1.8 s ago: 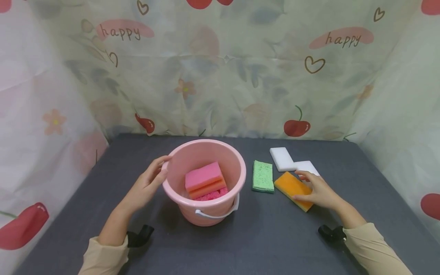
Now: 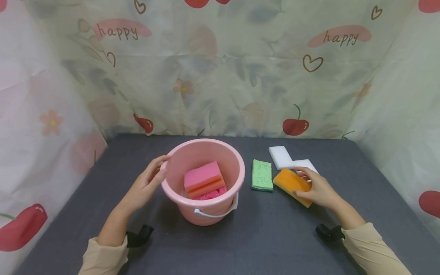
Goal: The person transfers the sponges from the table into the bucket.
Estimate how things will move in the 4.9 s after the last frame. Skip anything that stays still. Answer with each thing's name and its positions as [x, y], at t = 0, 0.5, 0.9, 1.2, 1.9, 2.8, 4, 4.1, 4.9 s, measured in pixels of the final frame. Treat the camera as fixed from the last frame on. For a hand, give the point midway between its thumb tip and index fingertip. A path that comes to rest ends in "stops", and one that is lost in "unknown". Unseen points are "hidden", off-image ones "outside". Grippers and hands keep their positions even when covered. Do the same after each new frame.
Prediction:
orange sponge: [294, 187] [295, 182] [296, 179] [296, 174] [296, 167] [294, 156] [286, 148] [285, 148] [270, 149]
right hand: [291, 179] [292, 174] [294, 171] [294, 167] [293, 161] [292, 150] [285, 143] [284, 143] [270, 145]

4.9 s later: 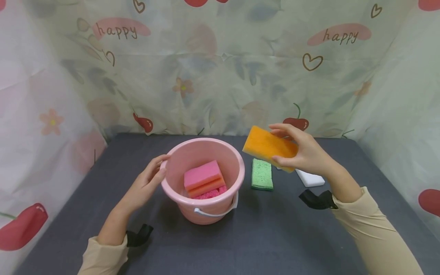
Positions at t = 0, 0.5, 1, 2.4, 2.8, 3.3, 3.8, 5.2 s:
orange sponge: [270, 148] [261, 149] [249, 152] [216, 166] [210, 169] [204, 173] [201, 178] [203, 186]
right hand: [270, 144] [258, 145] [247, 148] [216, 162] [209, 165] [202, 167] [201, 173] [215, 165]

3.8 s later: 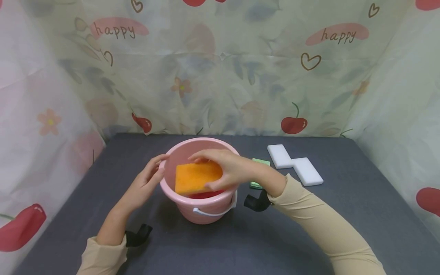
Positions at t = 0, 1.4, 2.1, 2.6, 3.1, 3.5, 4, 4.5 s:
right hand: [200, 173] [213, 164] [247, 151] [258, 160] [260, 168] [259, 171] stops

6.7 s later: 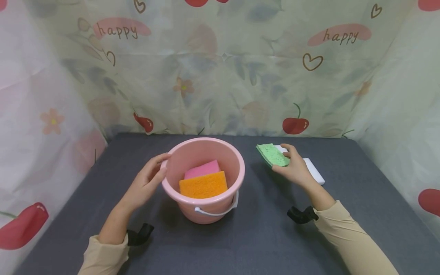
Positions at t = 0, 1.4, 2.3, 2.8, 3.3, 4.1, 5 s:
green sponge: [273, 156] [265, 144] [251, 141] [239, 144] [223, 150] [209, 157] [206, 164]
right hand: [276, 155] [268, 143] [257, 142] [246, 144] [231, 150] [218, 155] [212, 157]

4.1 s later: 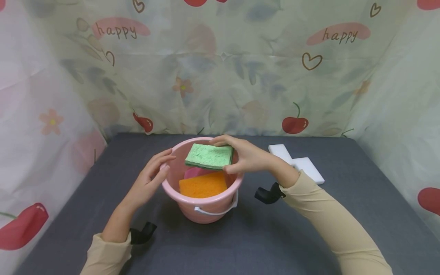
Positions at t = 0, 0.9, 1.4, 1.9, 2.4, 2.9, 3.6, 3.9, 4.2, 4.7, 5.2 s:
white sponge: [280, 154] [280, 154] [280, 154] [280, 154] [280, 154] [280, 154] [280, 155] [279, 154] [281, 150] [285, 144] [285, 141]
right hand: [217, 155] [211, 156] [227, 148] [251, 142] [269, 141] [280, 148] [280, 155] [280, 155] [283, 151] [284, 148] [284, 145]

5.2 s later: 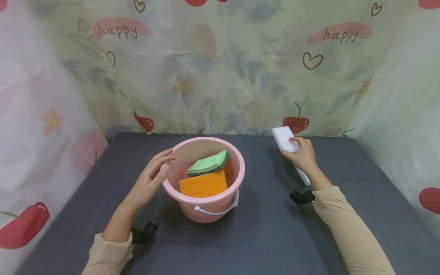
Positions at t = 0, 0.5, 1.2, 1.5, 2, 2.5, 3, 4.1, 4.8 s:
white sponge: [286, 141] [284, 138] [279, 135] [275, 134] [267, 133] [256, 134] [242, 140] [209, 168] [206, 184]
right hand: [285, 145] [283, 143] [278, 141] [275, 141] [269, 141] [259, 144] [248, 150] [222, 175] [214, 181]

